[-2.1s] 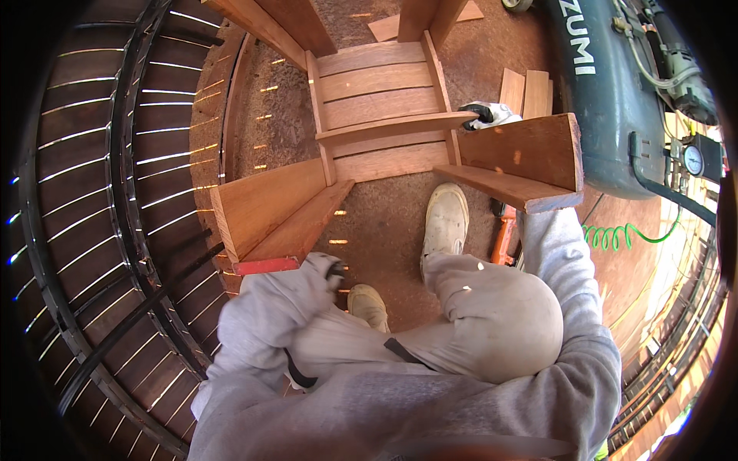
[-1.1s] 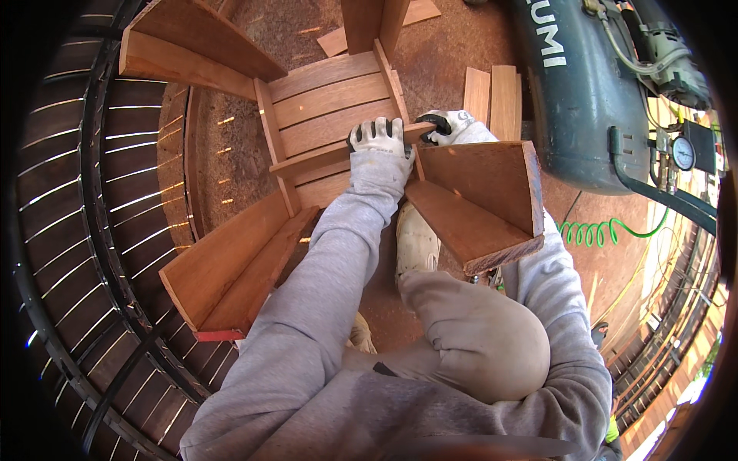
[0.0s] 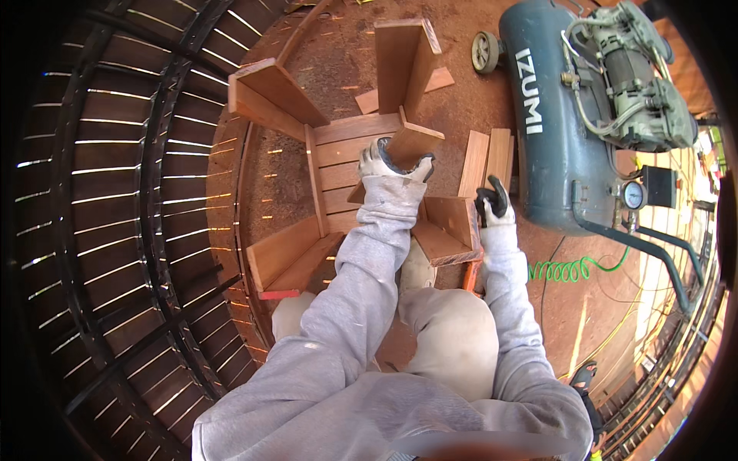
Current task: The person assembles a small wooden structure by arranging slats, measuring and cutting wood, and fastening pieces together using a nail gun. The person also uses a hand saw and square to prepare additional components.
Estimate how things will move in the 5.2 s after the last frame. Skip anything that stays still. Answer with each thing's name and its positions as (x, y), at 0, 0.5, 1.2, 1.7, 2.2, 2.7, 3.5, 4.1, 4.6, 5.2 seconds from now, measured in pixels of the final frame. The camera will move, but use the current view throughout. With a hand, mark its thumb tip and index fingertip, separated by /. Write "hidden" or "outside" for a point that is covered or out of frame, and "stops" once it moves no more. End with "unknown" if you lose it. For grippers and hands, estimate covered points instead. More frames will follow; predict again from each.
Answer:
reddish wooden slat: (411, 148) hidden outside outside outside outside outside outside stops
right hand: (484, 200)/(492, 180) (525, 316)/(523, 307) outside outside unknown

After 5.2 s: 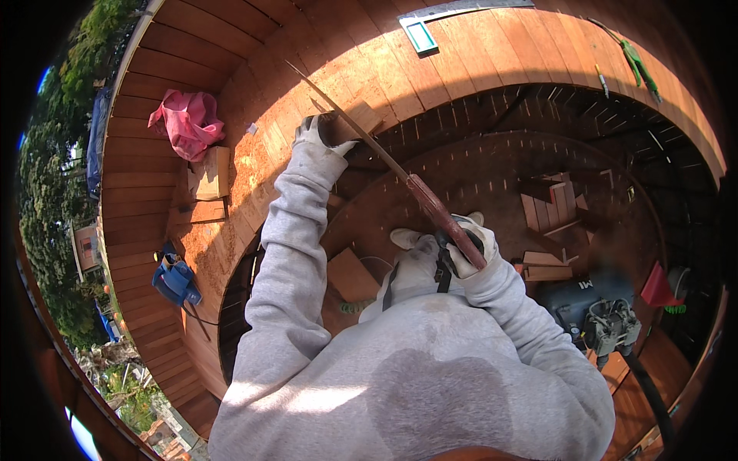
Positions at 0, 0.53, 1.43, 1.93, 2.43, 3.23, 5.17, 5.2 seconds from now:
reddish wooden slat: (349, 124) (346, 132) (309, 160) (304, 164) (304, 163) (306, 165) (289, 104) (291, 101)
hand saw with wooden handle: (390, 161) (382, 167) (387, 165) (391, 169) (393, 167) (397, 171) (349, 95) (349, 95)
steel try square with teal handle: (452, 13) (452, 13) (452, 13) (452, 13) (452, 13) (452, 13) (461, 15) (467, 15)
left hand: (351, 144)/(323, 115) (348, 158)/(330, 126) (355, 146)/(335, 112) (352, 128)/(332, 112) (350, 122)/(338, 112) (347, 119)/(335, 112) (278, 87)/(281, 74) (280, 84)/(282, 69)
right hand: (450, 247)/(439, 231) (444, 255)/(437, 248) (430, 268)/(428, 248) (424, 268)/(423, 249) (425, 268)/(425, 251) (433, 275)/(433, 257) (422, 48)/(440, 32) (430, 41)/(451, 26)

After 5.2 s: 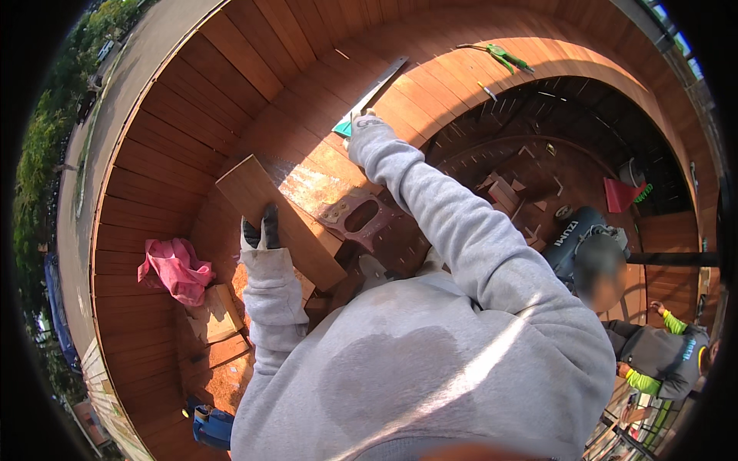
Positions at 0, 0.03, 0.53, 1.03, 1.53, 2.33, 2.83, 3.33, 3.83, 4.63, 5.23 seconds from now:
reddish wooden slat: (284, 221) (285, 219) (292, 258) (287, 359) (282, 365) (289, 332) (287, 345) (292, 416) (311, 394) (322, 360) (327, 361)
steel try square with teal handle: (369, 98) (372, 97) (315, 144) (270, 367) (243, 388) (238, 365) (239, 377) (257, 439) (274, 422) (253, 364) (255, 362)
left hand: (270, 210)/(265, 198) (271, 206)/(266, 194) (272, 239)/(261, 222) (291, 357)/(273, 351) (261, 364)/(249, 354) (275, 326)/(272, 315) (265, 338)/(262, 329) (276, 412)/(274, 410) (305, 393)/(305, 390) (310, 352)/(310, 343) (313, 350)/(314, 342)
right hand: (354, 139)/(360, 121) (359, 132)/(368, 112) (397, 164)/(375, 156) (344, 342)/(299, 315) (288, 335)/(275, 320) (295, 312)/(286, 303) (291, 323)/(280, 309) (255, 257)/(247, 241) (244, 273)/(238, 266) (304, 350)/(283, 343) (310, 351)/(296, 342)

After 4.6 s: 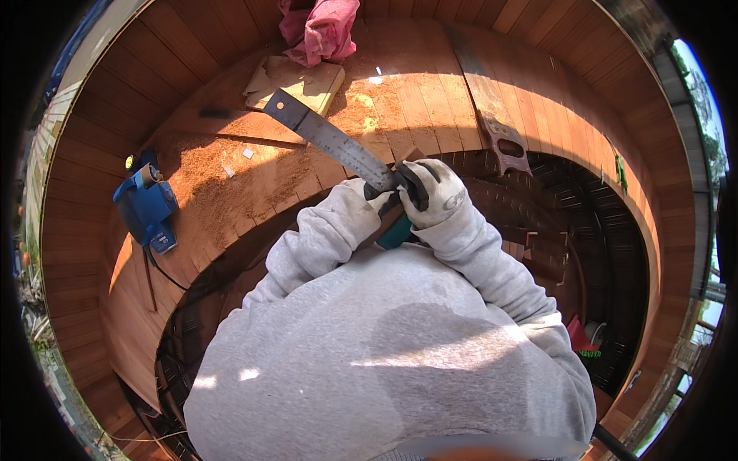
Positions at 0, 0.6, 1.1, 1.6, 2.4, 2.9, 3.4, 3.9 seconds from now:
reddish wooden slat: (389, 219) (388, 224) (391, 195) (421, 220) (540, 254) (562, 255) (538, 280) (484, 295)
steel try square with teal handle: (346, 152) (348, 153) (357, 164) (396, 157) (558, 221) (588, 326) (465, 348) (447, 323)
left hand: (391, 200)/(390, 194) (392, 202)/(390, 197) (394, 201)/(389, 197) (435, 215)/(436, 205) (554, 257)/(545, 245) (573, 261)/(569, 255) (540, 285)/(535, 278) (483, 298)/(483, 290)
right hand: (405, 190)/(402, 163) (406, 196)/(408, 175) (449, 219)/(453, 203) (448, 206)/(454, 197) (540, 300)/(541, 292) (555, 352)/(557, 351) (450, 354)/(448, 357) (431, 324)/(430, 328)

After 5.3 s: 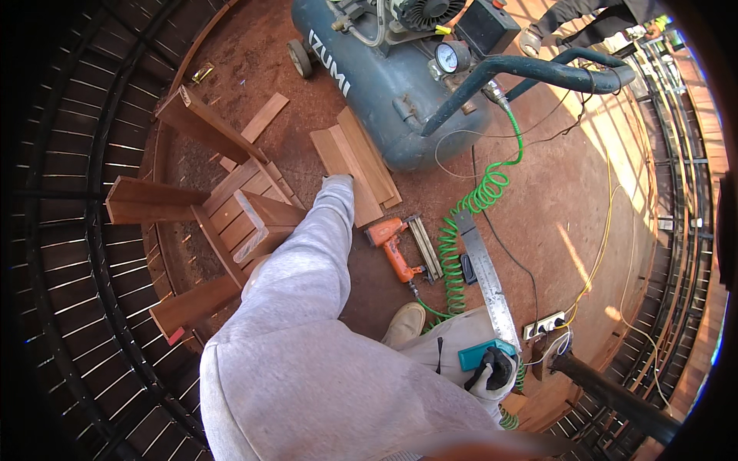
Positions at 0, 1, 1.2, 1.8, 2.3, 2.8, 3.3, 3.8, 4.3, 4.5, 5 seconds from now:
reddish wooden slat: (344, 173) (338, 191) hidden hidden hidden hidden hidden hidden hidden hidden hidden
steel try square with teal handle: (488, 288) (503, 345) (531, 399) hidden hidden outside hidden hidden hidden hidden hidden
light wooden slat: (355, 165) (438, 135) hidden hidden hidden hidden hidden hidden hidden hidden hidden
left hand: (346, 167)/(336, 173) (344, 202)/(351, 175) unknown
right hand: (486, 364)/(496, 353) (505, 387)/(516, 380) (530, 427)/(537, 423) outside outside outside unknown

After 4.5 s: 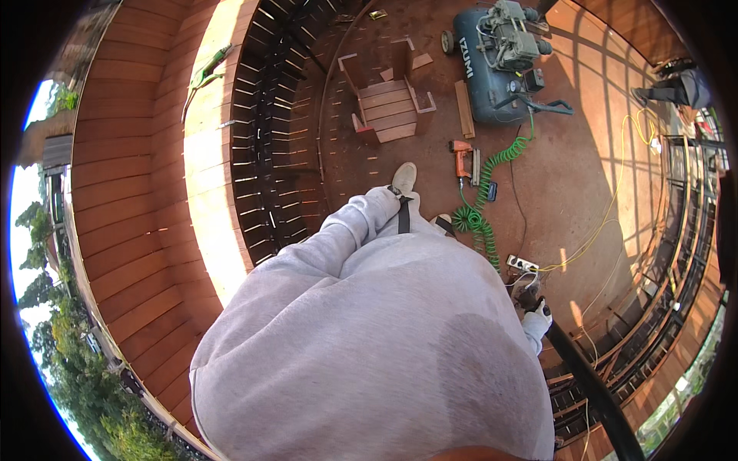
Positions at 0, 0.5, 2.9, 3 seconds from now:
left hand: (394, 201)/(391, 202) (370, 265)/(370, 257) (285, 192)/(301, 183) (263, 184)/(272, 174)
right hand: (540, 297)/(537, 303) (518, 233)/(517, 231) (358, 183)/(338, 202) (340, 180)/(321, 189)

